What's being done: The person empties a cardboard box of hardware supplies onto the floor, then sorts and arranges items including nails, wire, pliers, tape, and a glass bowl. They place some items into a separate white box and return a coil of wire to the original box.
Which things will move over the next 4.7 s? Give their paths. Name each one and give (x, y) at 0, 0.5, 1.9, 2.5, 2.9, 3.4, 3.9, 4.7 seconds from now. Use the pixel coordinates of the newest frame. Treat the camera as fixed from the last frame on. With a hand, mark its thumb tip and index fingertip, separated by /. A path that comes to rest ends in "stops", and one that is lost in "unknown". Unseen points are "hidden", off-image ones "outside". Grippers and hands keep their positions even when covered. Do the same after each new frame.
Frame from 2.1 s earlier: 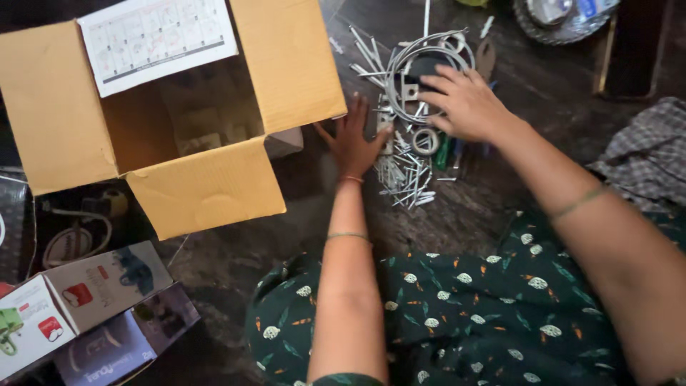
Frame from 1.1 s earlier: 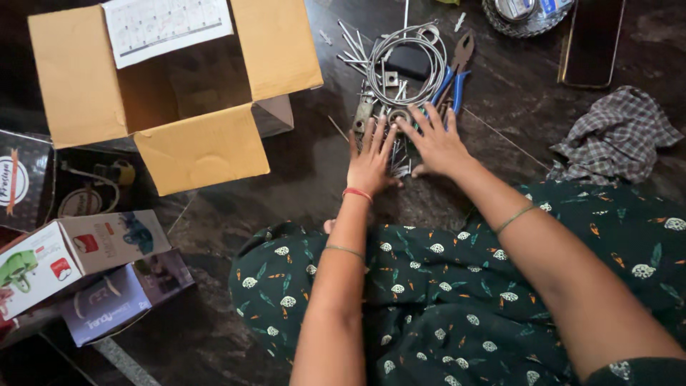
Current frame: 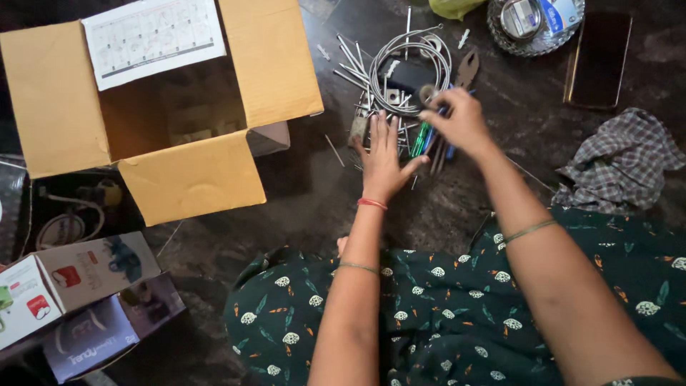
coil of silver wire: (409, 74) (409, 74) (392, 50) (394, 67) (394, 76) stops
black tape roll: (430, 96) (471, 86) (449, 49) (448, 37) (555, 29) (578, 6) (534, 2) (535, 6)
small red and white tape roll: (431, 46) (431, 46) (437, 44) (440, 37) (543, 27) (541, 34) (539, 34) (535, 33)
left hand: (424, 162)/(394, 121) (426, 133)/(422, 123) (384, 69)/(382, 59) (413, 91)/(416, 80) (420, 112)/(421, 102) (458, 115)/(454, 102) (461, 113)/(455, 101) (396, 99)/(389, 93)
right hand: (425, 115)/(436, 104) (487, 71)/(472, 71) (437, 53)/(444, 41) (442, 43)/(444, 24) (539, 36)/(552, 19) (557, 14)/outside (525, 16)/outside (450, 58)/(432, 47)

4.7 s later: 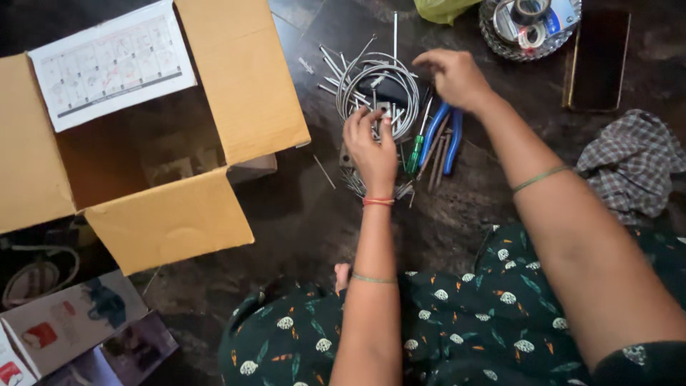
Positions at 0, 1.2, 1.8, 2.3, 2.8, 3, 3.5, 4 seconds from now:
coil of silver wire: (377, 98) (369, 102) (378, 112) stops
black keypad phone: (388, 89) (413, 93) (471, 90) (414, 129) (366, 155) (355, 160) (351, 154) (352, 154)
blue-handled pliers: (449, 116) (449, 116) (449, 116) (449, 116) (449, 116) (449, 116) (450, 105) (451, 85)
left hand: (386, 122)/(378, 116) (387, 135)/(382, 124) (398, 146)/(393, 137) (398, 135)/(372, 120) (353, 131)/(350, 121) (349, 133)/(332, 131) stops
right hand: (439, 72)/(420, 62) (434, 107)/(433, 69) (506, 69)/(503, 71) (455, 107)/(441, 107) (430, 135)/(423, 132) (459, 114)/(462, 107) (447, 136)/(459, 124) (466, 106)/(466, 99)

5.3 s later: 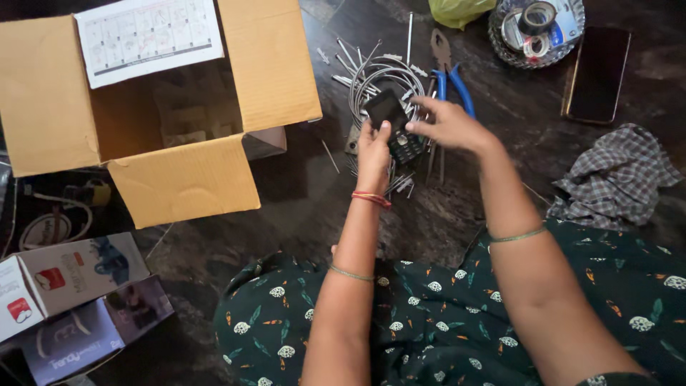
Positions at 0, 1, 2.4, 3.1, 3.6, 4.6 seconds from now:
black keypad phone: (394, 125) (428, 89) (559, 53) (508, 27) (567, 39) (548, 26)
left hand: (386, 122)/(383, 110) (386, 127)/(342, 118) (506, 149)/(487, 120) (506, 149)/(482, 122) stops
right hand: (412, 128)/(416, 99) (421, 120)/(429, 85) (553, 42)/(586, 22) (509, 29)/(534, 14) (560, 36)/(585, 25) (547, 36)/(574, 12)

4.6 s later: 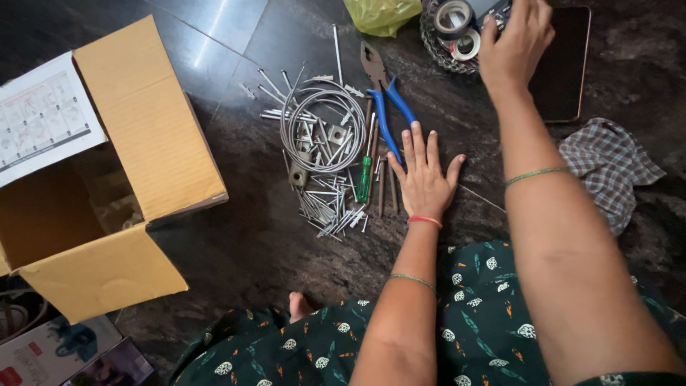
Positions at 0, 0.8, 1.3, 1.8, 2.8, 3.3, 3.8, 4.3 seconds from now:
open cardboard box: (62, 193) (62, 193) (62, 193) (73, 217) (130, 205) (125, 207) (93, 212) (97, 213)
black keypad phone: (491, 11) outside stops
left hand: (461, 156)/(430, 131) (447, 157)/(419, 123) (221, 207)/(215, 199) (194, 235)/(169, 222) (118, 228)/(98, 222) (113, 223)/(98, 220) (107, 225)/(90, 227) (93, 232)/(68, 236)
right hand: (490, 24)/outside (423, 111)/(423, 106) (309, 146)/(309, 133) (133, 224)/(121, 190) (98, 132)/(73, 122) (111, 150)/(70, 113) (174, 173)/(148, 129) (175, 172)/(175, 138)

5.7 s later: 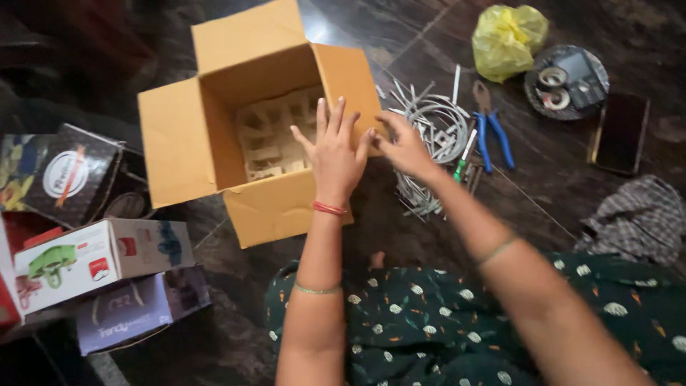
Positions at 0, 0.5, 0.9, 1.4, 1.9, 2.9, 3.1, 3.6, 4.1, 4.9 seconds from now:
open cardboard box: (266, 120) (270, 114) (271, 107) (272, 118) stops
coil of silver wire: (437, 130) (437, 130) (437, 130) (437, 130) (441, 124) (515, 140) (492, 174) (483, 158) (480, 155) (464, 166)
left hand: (370, 132)/(356, 113) (359, 138)/(354, 123) (369, 137)/(369, 119) (446, 162)/(439, 140) (438, 152)/(418, 137) (500, 147)/(505, 121) (482, 175)/(478, 170) (450, 140)/(456, 151) (434, 134)/(444, 148) (424, 134)/(437, 149)
right hand: (371, 135)/(378, 114) (499, 158)/(513, 144) (489, 169)/(492, 145) (488, 174)/(499, 154) (487, 173)/(500, 157) (545, 131)/(543, 116) (521, 157)/(515, 138) (537, 125)/(532, 114) (546, 115)/(543, 111) (486, 154)/(494, 117)

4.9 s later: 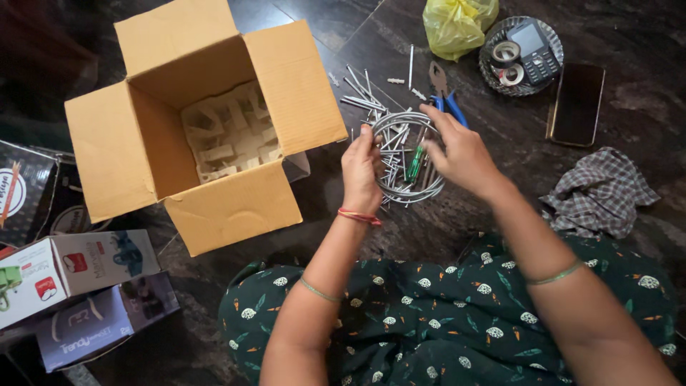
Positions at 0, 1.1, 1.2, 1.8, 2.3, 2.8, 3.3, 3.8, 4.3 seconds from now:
coil of silver wire: (406, 158) (414, 132) (421, 133) (417, 152) (417, 150) (423, 154) (419, 154) (424, 147) (428, 148)
left hand: (365, 128)/(380, 141) (355, 127)/(372, 143) (364, 129)/(379, 143) (387, 149)/(384, 114) (389, 147)/(389, 125) (380, 146)/(382, 128) (389, 145)/(390, 129) (409, 145)/(383, 107) (398, 133)/(397, 104)
right hand: (425, 144)/(428, 106) (455, 114)/(443, 119) (460, 111)/(451, 112) (445, 127)/(447, 108) (439, 134)/(435, 122) (469, 108)/(469, 107) (439, 123)/(439, 116) (446, 123)/(455, 96) (456, 116)/(447, 103)

